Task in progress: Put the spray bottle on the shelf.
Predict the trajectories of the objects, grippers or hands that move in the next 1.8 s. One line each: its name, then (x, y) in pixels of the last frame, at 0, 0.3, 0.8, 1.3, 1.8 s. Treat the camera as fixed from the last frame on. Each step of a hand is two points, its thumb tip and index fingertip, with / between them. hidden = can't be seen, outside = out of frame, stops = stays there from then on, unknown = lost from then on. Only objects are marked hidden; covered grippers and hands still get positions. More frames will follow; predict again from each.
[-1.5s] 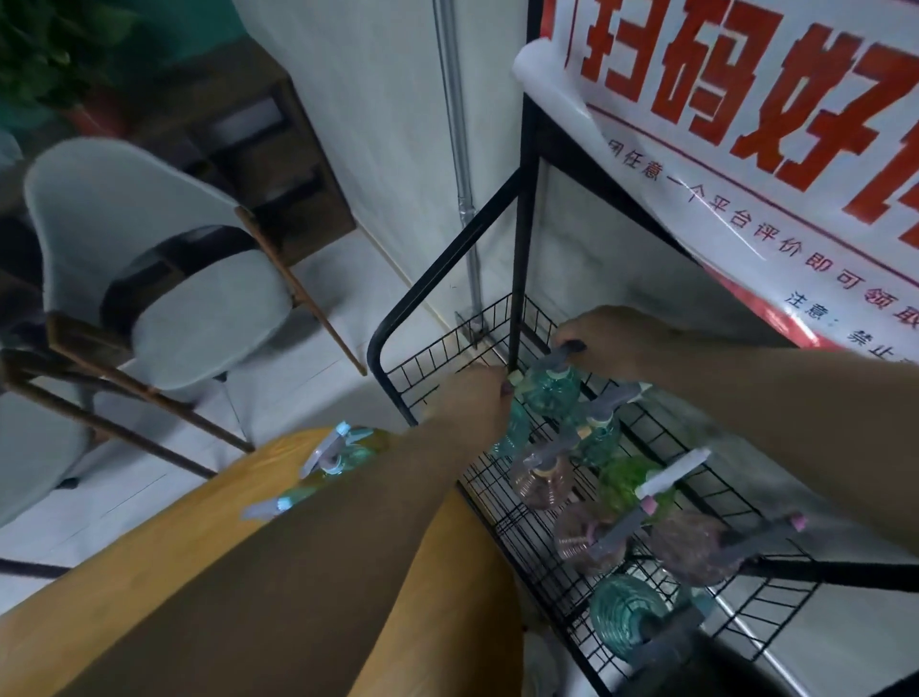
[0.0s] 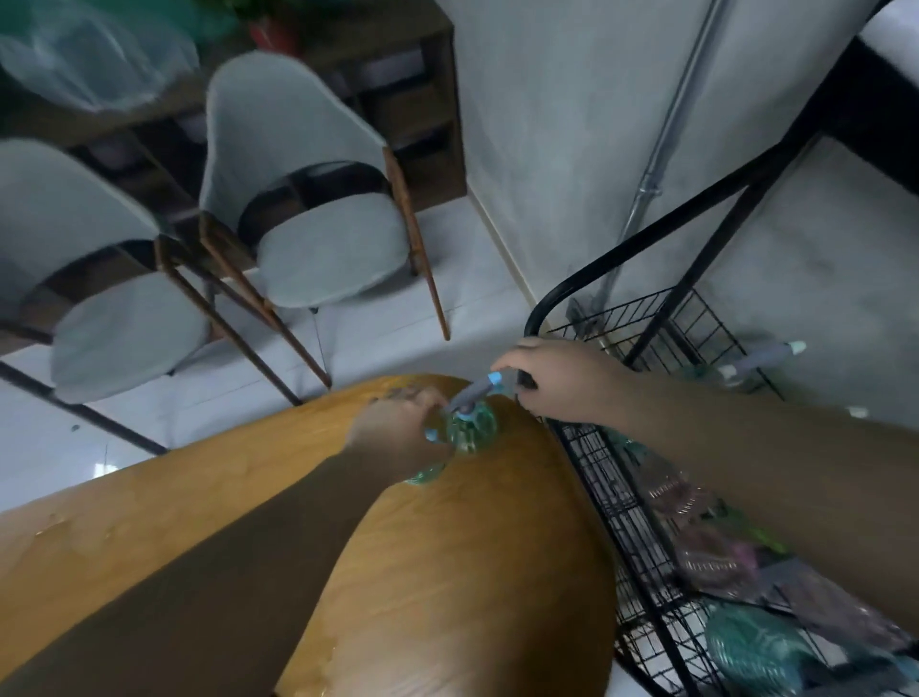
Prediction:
teal spray bottle with grey and blue nozzle: (427, 463) (416, 458) (444, 437) (600, 359) (661, 348)
teal spray bottle with grey and blue nozzle: (471, 420) (463, 429) (508, 411) (683, 337) (702, 329)
left hand: (451, 443)/(446, 402) (403, 439)/(408, 432) (445, 410)/(430, 418) (585, 317)/(565, 328) (648, 318)/(630, 333)
right hand: (522, 381)/(496, 367) (471, 403)/(463, 398) (529, 369)/(525, 380) (696, 281)/(693, 300) (729, 294)/(716, 311)

